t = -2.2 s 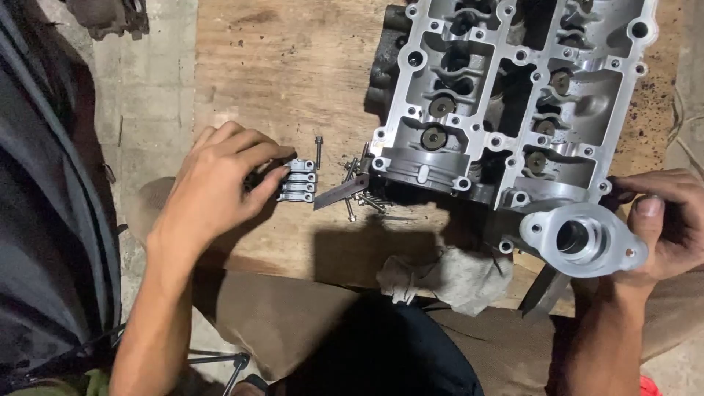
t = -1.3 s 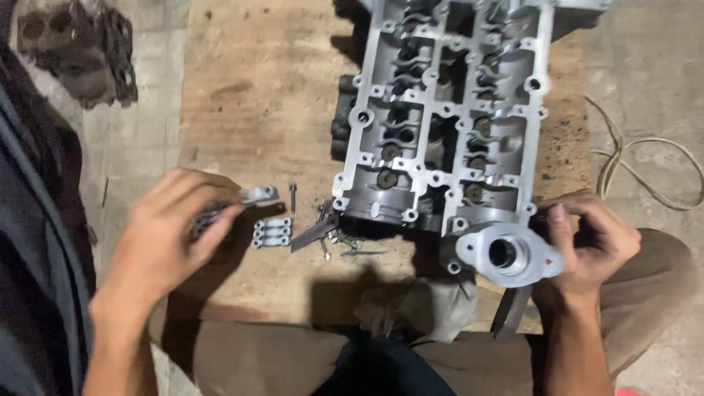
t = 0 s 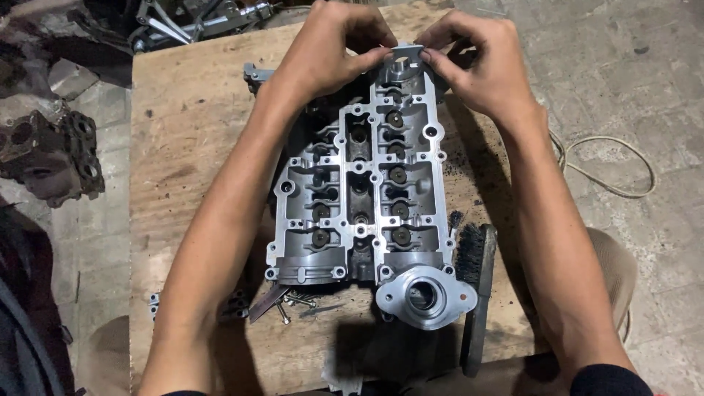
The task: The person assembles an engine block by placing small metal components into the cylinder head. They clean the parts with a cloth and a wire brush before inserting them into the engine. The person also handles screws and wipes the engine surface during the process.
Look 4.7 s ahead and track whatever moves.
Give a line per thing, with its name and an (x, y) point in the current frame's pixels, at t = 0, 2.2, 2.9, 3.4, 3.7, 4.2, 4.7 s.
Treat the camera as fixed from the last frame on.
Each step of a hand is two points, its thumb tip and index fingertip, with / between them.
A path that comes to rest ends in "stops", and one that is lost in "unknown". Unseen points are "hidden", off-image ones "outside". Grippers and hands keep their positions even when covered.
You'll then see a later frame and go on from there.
silver camshaft bearing cap: hidden (223, 310) (213, 281) (411, 206) (416, 208) (418, 215) (420, 220)
silver camshaft bearing cap: hidden (222, 301) (212, 269) (410, 195) (415, 197) (417, 204) (421, 209)
silver camshaft bearing cap: hidden (221, 292) (210, 256) (411, 181) (415, 184) (417, 192) (420, 198)
left hand: (385, 56)/(391, 45) (222, 318)/(217, 288) (239, 293)/(205, 247) (398, 218)/(402, 171) (400, 220)/(405, 171) (404, 230)/(405, 178) (407, 242)/(415, 189)
right hand: (427, 59)/(425, 47) (531, 103)/(533, 116) (502, 114)/(511, 126) (447, 213)/(433, 174) (456, 220)/(433, 170) (452, 222)/(433, 174) (455, 226)/(437, 183)

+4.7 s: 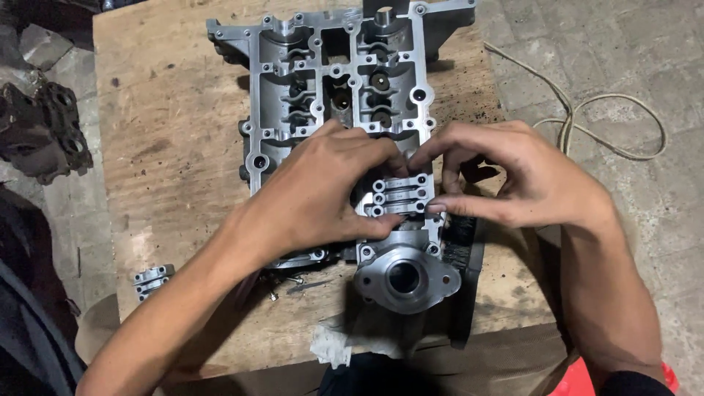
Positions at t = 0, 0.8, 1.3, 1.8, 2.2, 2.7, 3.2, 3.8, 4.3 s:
silver camshaft bearing cap: (400, 196) (398, 184) (398, 182) (396, 129) (387, 126) stops
silver camshaft bearing cap: (400, 183) (397, 173) (397, 170) (396, 113) (389, 111) (392, 109) (392, 93) (386, 45) (386, 53)
left hand: (389, 229)/(397, 172) (391, 217)/(397, 161) (364, 183)/(396, 158) (372, 148)/(390, 101) (366, 137)/(379, 100) (371, 133)/(381, 96) (365, 102)/(377, 79) (362, 60)/(363, 30) (364, 68)/(374, 36)
right hand: (438, 212)/(418, 167) (436, 197)/(415, 162) (436, 198)/(416, 162) (426, 133)/(424, 97) (419, 136)/(412, 101) (423, 118)/(414, 98) (417, 101)/(415, 81) (414, 52)/(409, 28) (413, 67)/(404, 38)

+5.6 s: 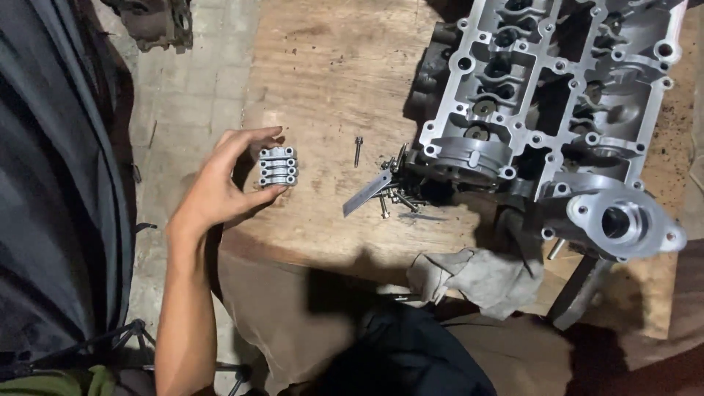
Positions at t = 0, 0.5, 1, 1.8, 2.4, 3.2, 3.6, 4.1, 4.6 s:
silver camshaft bearing cap: (637, 61) (637, 61) (637, 61) (637, 61) (637, 61) (637, 61) (637, 61) (600, 42) (621, 44)
bearing cap with end plate: (277, 152) (320, 106) (498, 13) outside outside outside outside outside outside
silver camshaft bearing cap: (277, 163) (323, 124) (488, 36) outside outside (446, 15) (444, 12) (453, 13) (455, 13)
silver camshaft bearing cap: (277, 172) (324, 135) (478, 55) outside (451, 1) (431, 28) stops
silver camshaft bearing cap: (277, 180) (325, 147) (473, 69) (483, 12) (440, 12) (419, 36) (417, 34) (421, 30) (420, 29)
left hand: (283, 194)/(277, 129) (328, 158)/(320, 67) (466, 88)/outside (479, 36)/outside (424, 22)/outside (429, 45)/(425, 5) stops

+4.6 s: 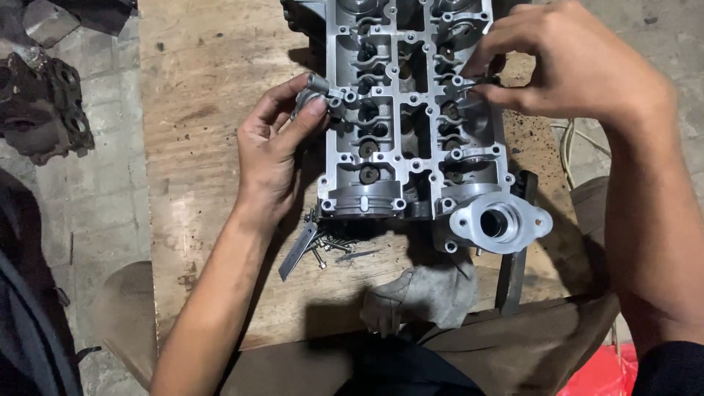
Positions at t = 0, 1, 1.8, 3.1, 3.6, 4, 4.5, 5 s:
silver camshaft bearing cap: (332, 90) (375, 54) (368, 32) (355, 12) stops
silver camshaft bearing cap: (319, 96) (333, 122) (333, 124) (371, 68) (368, 75) (363, 74) (369, 75) (369, 75)
silver camshaft bearing cap: (310, 102) (328, 133) (323, 134) (332, 135) (346, 156) (367, 154) stops
left hand: (319, 112)/(309, 80) (337, 142)/(325, 105) (335, 142)/(322, 110) (348, 148)/(339, 126) (347, 170)/(343, 144) (363, 169)/(357, 140) (353, 167)/(346, 132) (347, 168)/(344, 136)
right hand: (495, 99)/(486, 70) (404, 67)/(392, 43) (390, 40)/(376, 21) (399, 75)/(378, 59) (398, 80)/(380, 59) (391, 69)/(374, 48) (405, 145)/(400, 122) (406, 157)/(396, 144)

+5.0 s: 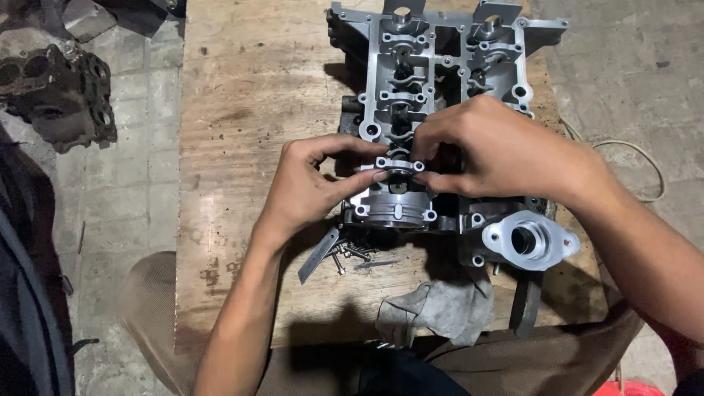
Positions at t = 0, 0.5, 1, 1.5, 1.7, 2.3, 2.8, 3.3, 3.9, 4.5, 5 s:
silver camshaft bearing cap: (399, 165) (415, 171) stops
steel bolt: hidden hidden hidden hidden hidden (462, 356) (464, 355) (465, 353) (482, 362) (460, 335) (453, 337)
large black wire brush: (530, 276) (530, 276) (530, 276) (530, 276) (530, 276) (530, 276) (530, 276) (530, 276) (530, 276) (557, 270) (587, 256)
left hand: (381, 181)/(381, 151) (362, 169)/(361, 139) (341, 264)/(340, 250) (351, 274)/(356, 261) (384, 311)/(383, 306) (459, 365)/(462, 348) (455, 358)/(460, 346) (464, 350)/(468, 342) (483, 375)/(473, 364) (466, 359)/(460, 340) (448, 345)/(457, 335)
right hand: (436, 175)/(428, 163) (453, 160)/(454, 149) (603, 394)/(591, 378) (480, 373)/(490, 380) (466, 367)/(473, 343) (463, 362)/(471, 344) (456, 350)/(470, 344) (499, 336)/(496, 346) (487, 356)/(481, 345) (538, 283)/(593, 282) (581, 287)/(610, 264)

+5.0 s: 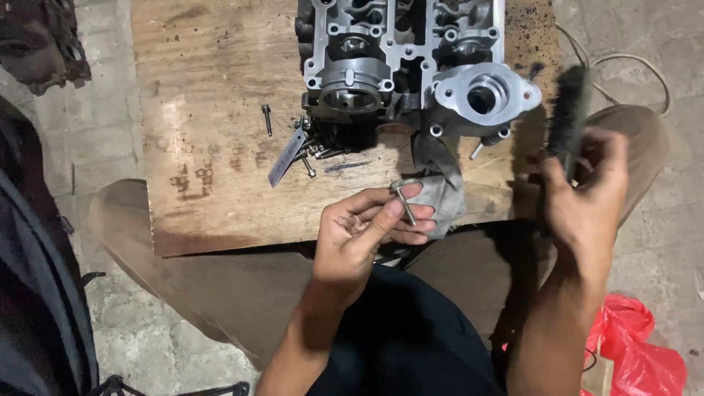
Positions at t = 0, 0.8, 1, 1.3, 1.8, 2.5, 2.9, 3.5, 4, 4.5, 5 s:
steel bolt: (403, 202) (442, 191) (448, 199) (452, 223) (438, 222) (420, 221) (377, 199) (384, 207) (374, 199) hidden hidden
large black wire brush: (562, 143) (566, 128) (596, 142) (577, 239) (566, 210) (611, 150) (510, 155) (542, 137) (563, 108) stops
grey cloth rag: (432, 201) (432, 201) (432, 201) (432, 201) (432, 201) (432, 201) (432, 201) (432, 201) (432, 201) (389, 209) (392, 202)
left hand: (397, 209)/(408, 202) (441, 210)/(438, 193) (446, 210)/(448, 177) (445, 217)/(447, 199) (432, 231)/(439, 222) (400, 214)/(405, 203) (367, 183)/(368, 169) (378, 206)/(379, 184) (383, 213)/(369, 174) (381, 210)/(393, 214) (377, 203)/(393, 207)
right hand: (550, 168)/(579, 137) (585, 113)/(560, 100) (646, 143)/(606, 114) (601, 187)/(586, 195) (494, 238)/(521, 261) (560, 133)/(584, 154) (485, 133)/(502, 145) (515, 157)/(531, 154) (462, 175)/(495, 165) (399, 214)/(404, 203) (402, 207)/(411, 195)

